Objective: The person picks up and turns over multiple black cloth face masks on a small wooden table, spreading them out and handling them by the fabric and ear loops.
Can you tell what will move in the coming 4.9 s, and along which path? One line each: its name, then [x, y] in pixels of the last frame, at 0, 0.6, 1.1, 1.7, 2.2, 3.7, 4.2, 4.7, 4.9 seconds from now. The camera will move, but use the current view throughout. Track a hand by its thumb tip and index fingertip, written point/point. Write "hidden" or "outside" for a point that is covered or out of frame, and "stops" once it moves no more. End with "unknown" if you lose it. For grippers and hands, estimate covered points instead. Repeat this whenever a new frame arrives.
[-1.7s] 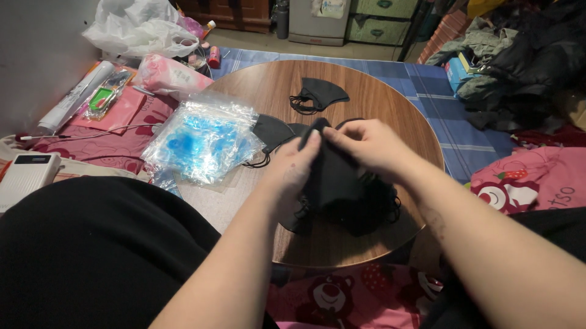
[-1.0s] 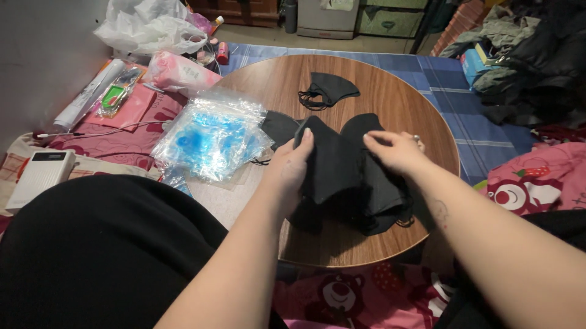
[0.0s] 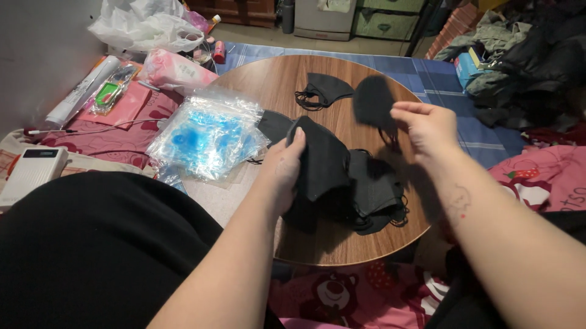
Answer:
stack of black face masks: [320, 160] [291, 140] [306, 147] [307, 150] [311, 164] [325, 157] [324, 162] [341, 171] [343, 175]
black cloth face mask: [374, 102] [362, 175] [362, 165] [360, 167] [333, 154] hidden hidden hidden hidden
left hand: [305, 123]/[313, 138] [261, 109]/[285, 118] [280, 115]/[301, 123] [282, 118]/[295, 130] [307, 118]/[318, 131] [315, 127]/[318, 137] [317, 134]/[320, 145] [330, 146]/[335, 157] [337, 150]/[341, 162]
right hand: [393, 111]/[400, 104] [355, 167]/[376, 141] [354, 175]/[368, 143] [359, 164]/[370, 146] [337, 128]/[339, 128] [346, 141]/[350, 139] [316, 119]/[321, 115] [306, 114]/[306, 114] [318, 117]/[316, 116]

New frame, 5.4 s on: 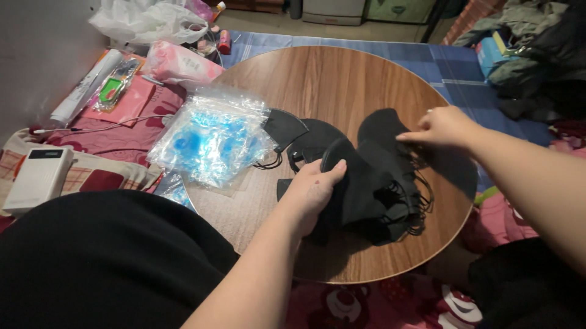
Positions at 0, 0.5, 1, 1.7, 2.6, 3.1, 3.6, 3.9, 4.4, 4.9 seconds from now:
stack of black face masks: [357, 183] [355, 180] [345, 168] [338, 168] [353, 173] [351, 169] [334, 158] [343, 167] [351, 173] [346, 174]
black cloth face mask: [383, 133] [379, 126] [382, 110] [349, 173] hidden hidden hidden hidden hidden hidden
black cloth face mask: hidden hidden hidden hidden [383, 128] [383, 128] [383, 128] [383, 128] [389, 132] [398, 123]
left hand: [352, 158]/[354, 165] [352, 153]/[352, 159] [335, 138]/[338, 145] [336, 135]/[342, 138] [361, 137]/[359, 149] [360, 137]/[356, 146] [321, 126]/[325, 137] [336, 134]/[336, 144] [349, 142]/[345, 149] [345, 144]/[340, 150]
right hand: [397, 134]/[419, 141] [382, 132]/[405, 114] [386, 103]/[401, 99] [341, 147]/[344, 143] [347, 153]/[354, 145] [347, 133]/[350, 117] [365, 128]/[365, 138] [387, 129]/[410, 120] [387, 144]/[416, 117] [410, 105]/[417, 100]

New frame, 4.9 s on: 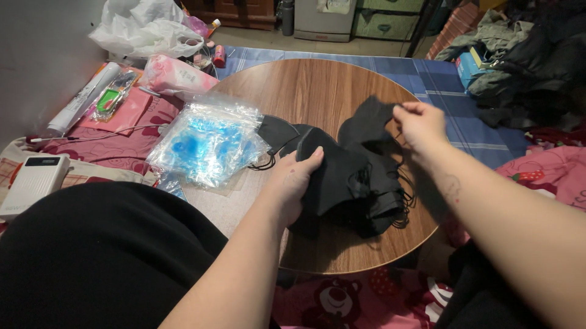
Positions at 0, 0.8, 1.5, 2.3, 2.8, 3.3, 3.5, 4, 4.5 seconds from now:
stack of black face masks: [332, 174] [300, 152] [305, 154] [320, 171] [327, 172] [335, 170] [334, 169] [326, 164] [321, 155]
black cloth face mask: [374, 122] [370, 176] [373, 149] [333, 180] [336, 181] hidden hidden hidden hidden
left hand: [331, 145]/[327, 152] [291, 120]/[292, 130] [298, 122]/[294, 132] [332, 142]/[334, 147] [299, 118]/[330, 142] [339, 138]/[341, 149] [335, 137]/[336, 145] [329, 136]/[328, 148] [314, 125]/[315, 136]
right hand: [391, 111]/[398, 107] [384, 158]/[399, 143] [374, 133]/[382, 126] [327, 145]/[330, 142] [329, 143]/[336, 141] [329, 149]/[335, 141] [332, 144]/[341, 139] [346, 175]/[342, 152] [356, 147]/[350, 132]

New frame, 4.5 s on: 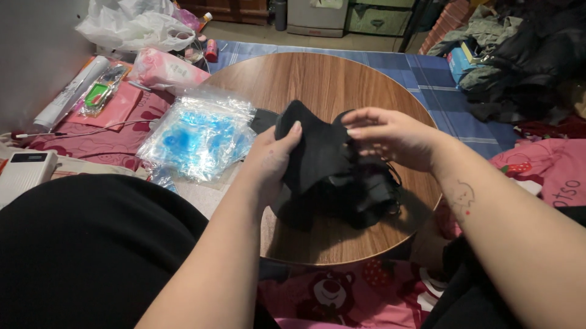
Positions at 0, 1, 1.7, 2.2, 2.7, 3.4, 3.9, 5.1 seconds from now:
stack of black face masks: [313, 148] [308, 142] [321, 147] [322, 158] [332, 169] [299, 154] [311, 150] [322, 152]
black cloth face mask: [344, 120] [344, 120] [344, 120] [344, 120] [349, 126] [297, 149] [303, 156] hidden
left hand: [305, 117]/[306, 129] [296, 108]/[302, 120] [322, 115]/[323, 129] [314, 125]/[315, 133] [335, 138]/[331, 147] [307, 116]/[311, 125] [267, 95]/[308, 131] [333, 120]/[328, 137]
right hand: [348, 140]/[341, 125] [338, 155]/[340, 148] [343, 165]/[327, 132] [359, 121]/[373, 119] [353, 137]/[372, 126] [322, 139]/[330, 128] [323, 142]/[327, 128] [335, 158]/[333, 153]

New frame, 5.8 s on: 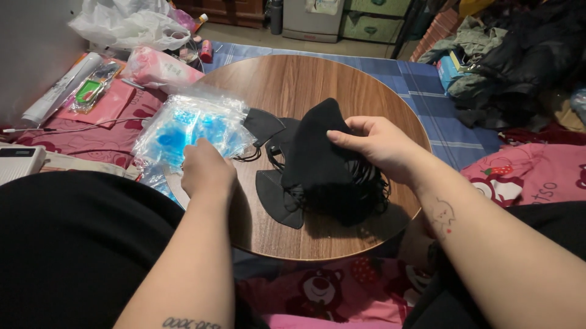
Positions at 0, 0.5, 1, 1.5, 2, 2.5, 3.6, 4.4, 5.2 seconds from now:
stack of black face masks: [320, 151] [325, 149] [328, 140] [341, 150] [340, 166] [346, 158] [344, 182] [344, 172] [312, 152]
clear plastic bag with blue print: [194, 130] [202, 105] [283, 143] [307, 137] [287, 170] [279, 144] [320, 151] [316, 136] [307, 142]
left hand: [229, 160]/[204, 151] [206, 131]/[209, 137] [311, 152]/[312, 149] [297, 151]/[294, 163] [278, 143]/[274, 151] [263, 117]/[266, 120] [309, 128]/[314, 123] [328, 137]/[335, 132] [382, 166]/[390, 155]
right hand: [327, 135]/[330, 140] [327, 134]/[330, 138] [339, 120]/[331, 122] [348, 127]/[349, 135] [339, 147]/[338, 146] [344, 144]/[344, 140] [340, 164]/[313, 144] [342, 134]/[334, 147] [345, 136]/[344, 130]

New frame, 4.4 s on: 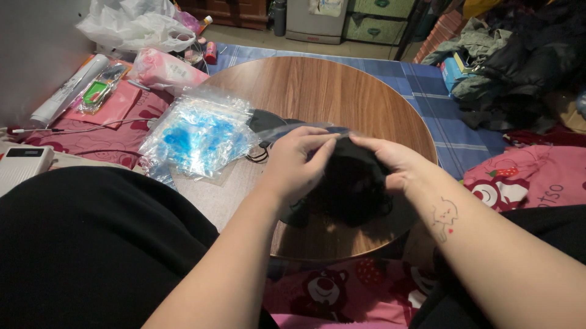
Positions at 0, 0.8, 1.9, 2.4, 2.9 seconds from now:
stack of black face masks: [348, 174] [317, 153] [331, 162] [293, 120] [329, 143]
clear plastic bag with blue print: [320, 137] [312, 143] [340, 162] [299, 106] [323, 129]
left hand: [333, 138]/[339, 134] [386, 168]/[395, 156] [335, 135]/[323, 151] [271, 112]/[286, 114] [322, 117]/[314, 127]
right hand: [346, 135]/[338, 148] [349, 137]/[348, 131] [333, 159]/[336, 139] [352, 116]/[336, 135] [346, 136]/[346, 127]

